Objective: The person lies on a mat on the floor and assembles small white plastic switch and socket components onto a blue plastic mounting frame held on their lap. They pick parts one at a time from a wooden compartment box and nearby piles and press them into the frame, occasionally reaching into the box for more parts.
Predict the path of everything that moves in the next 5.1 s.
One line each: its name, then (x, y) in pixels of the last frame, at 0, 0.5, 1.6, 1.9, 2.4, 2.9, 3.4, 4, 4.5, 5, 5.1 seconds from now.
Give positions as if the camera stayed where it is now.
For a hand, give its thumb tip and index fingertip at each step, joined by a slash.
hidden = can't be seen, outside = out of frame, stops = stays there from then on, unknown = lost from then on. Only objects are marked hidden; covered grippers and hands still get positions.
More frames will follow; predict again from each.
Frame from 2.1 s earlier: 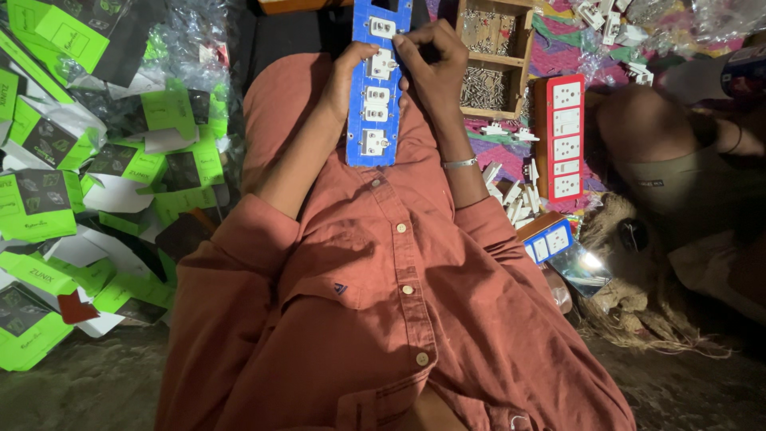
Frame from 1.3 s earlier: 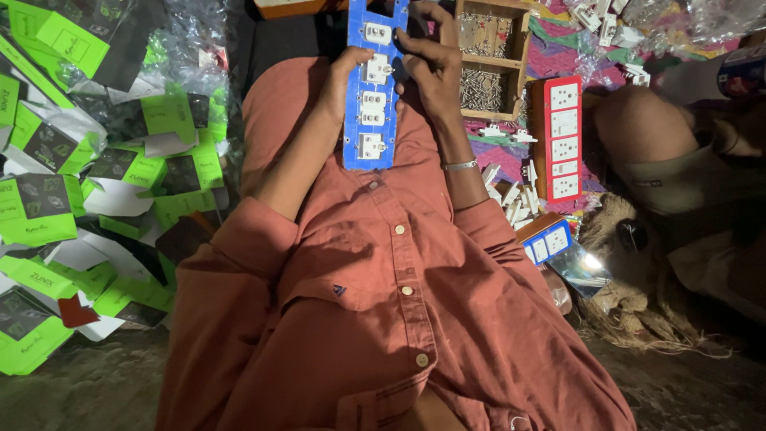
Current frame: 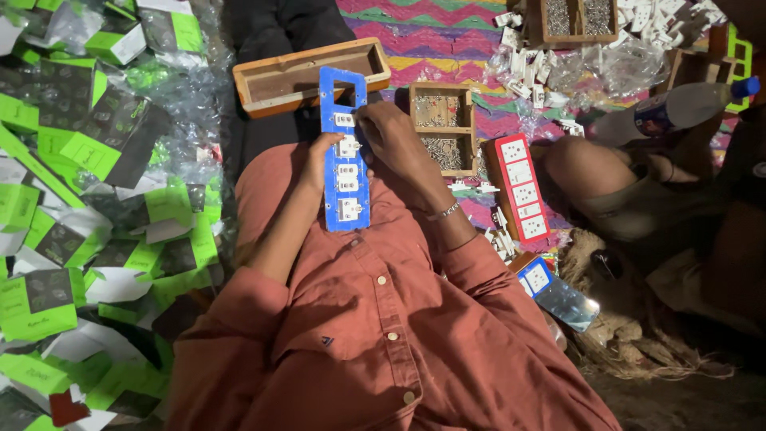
right hand: (364, 125)/(361, 115) (431, 138)/(430, 130) (422, 85)/(426, 83) (400, 99)/(400, 91) (361, 117)/(361, 114) (362, 124)/(362, 119) (357, 120)/(359, 116) (356, 121)/(361, 117) (362, 122)/(364, 118) (357, 121)/(365, 120) (357, 123)/(362, 114)

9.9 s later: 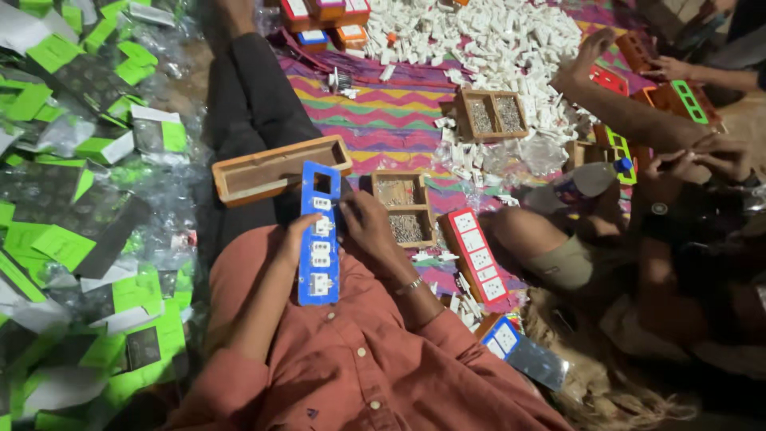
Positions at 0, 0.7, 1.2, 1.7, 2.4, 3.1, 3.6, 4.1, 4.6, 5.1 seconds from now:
left hand: (322, 208)/(339, 217) (302, 196)/(326, 203) (303, 195)/(328, 209) (306, 205)/(332, 213) (306, 206)/(331, 212) (301, 207)/(324, 215) (301, 206)/(326, 213) (300, 210)/(323, 217) (298, 207)/(322, 211) (301, 203)/(326, 208)
right hand: (343, 206)/(344, 202) (351, 195)/(351, 201) (411, 203)/(412, 216) (415, 226)/(418, 221) (397, 230)/(406, 231) (391, 233)/(395, 232) (382, 177)/(370, 170) (387, 170)/(387, 167) (391, 170)/(385, 172) (381, 173)/(379, 177)

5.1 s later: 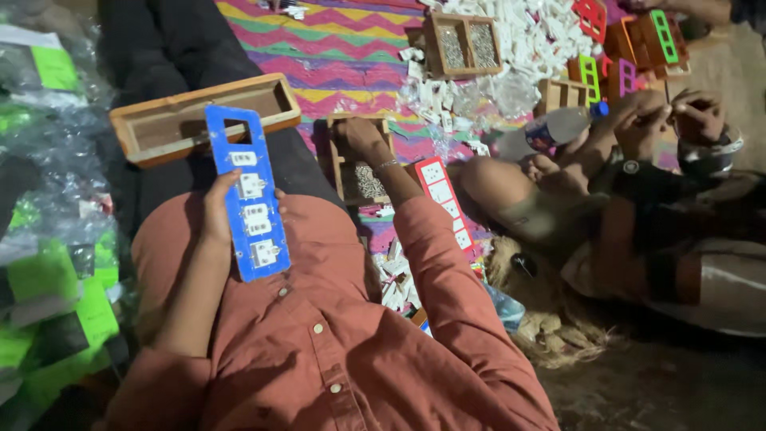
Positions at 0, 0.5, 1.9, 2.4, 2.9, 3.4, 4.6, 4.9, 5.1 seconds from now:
blue switchboard plate with white switches and sockets: (248, 192) (245, 190) (246, 190) (249, 190) (254, 193) (259, 199) (264, 204) (258, 206) (257, 207)
left hand: (233, 169)/(267, 172) (231, 164)/(264, 171) (234, 168)/(267, 175) (241, 166)/(269, 175) (246, 163)/(272, 170) (249, 168)/(274, 171) (254, 170)/(274, 173) (254, 174)/(273, 178) (252, 181)/(271, 180)
right hand: (333, 125)/(331, 129) (328, 142)/(333, 137) (284, 159)/(281, 166) (268, 163)/(267, 163) (268, 165)/(271, 156) (274, 168)/(276, 160) (278, 177)/(279, 164) (279, 180)/(278, 167) (282, 180)/(283, 172)

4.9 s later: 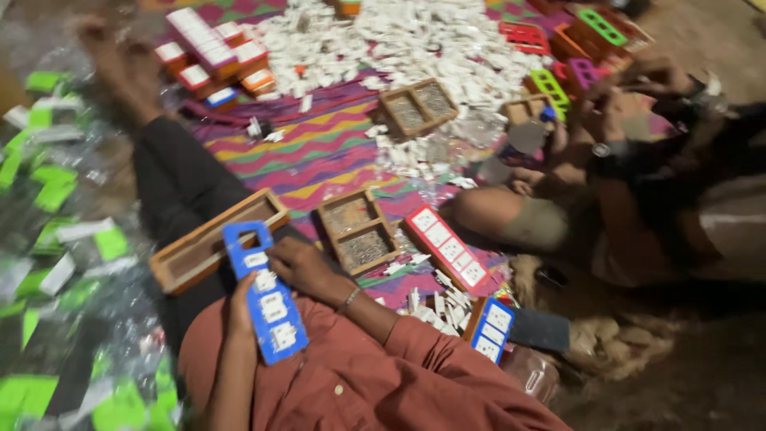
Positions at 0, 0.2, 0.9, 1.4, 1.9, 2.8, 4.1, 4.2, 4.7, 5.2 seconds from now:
left hand: (254, 264)/(272, 263) (253, 270)/(272, 265) (253, 277)/(274, 270) (252, 274)/(273, 267) (257, 269)/(278, 265) (254, 263)/(269, 260) (238, 284)/(269, 267) (239, 283)/(268, 269) (251, 288)/(280, 273) (256, 290)/(284, 277)
right hand: (271, 262)/(268, 252) (273, 261)/(274, 255) (270, 256)/(276, 263) (270, 255)/(274, 243) (269, 246)/(271, 239) (261, 244)/(261, 238) (289, 238)/(265, 248) (285, 240)/(261, 250) (300, 253)/(279, 260) (303, 253)/(277, 265)

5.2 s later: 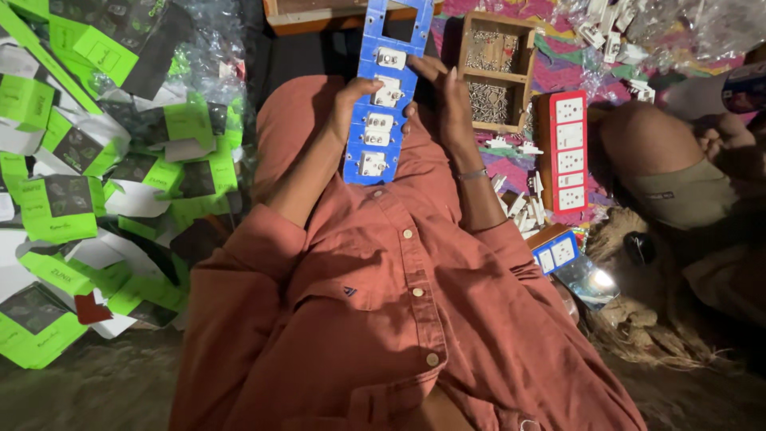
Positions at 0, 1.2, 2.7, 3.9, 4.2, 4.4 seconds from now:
blue switchboard plate with white switches and sockets: (385, 89) (406, 66) (377, 103) stops
small metal screw: hidden hidden hidden (462, 110) (435, 116) (422, 114)
left hand: (376, 81)/(408, 84) (410, 110)/(405, 23) (410, 120)/(408, 65) (412, 121)/(414, 73) stops
right hand: (455, 69)/(409, 63) (484, 89)/(492, 84) (473, 100)/(479, 93) (463, 122)/(472, 111) (439, 123)/(442, 116) (427, 120)/(432, 113)

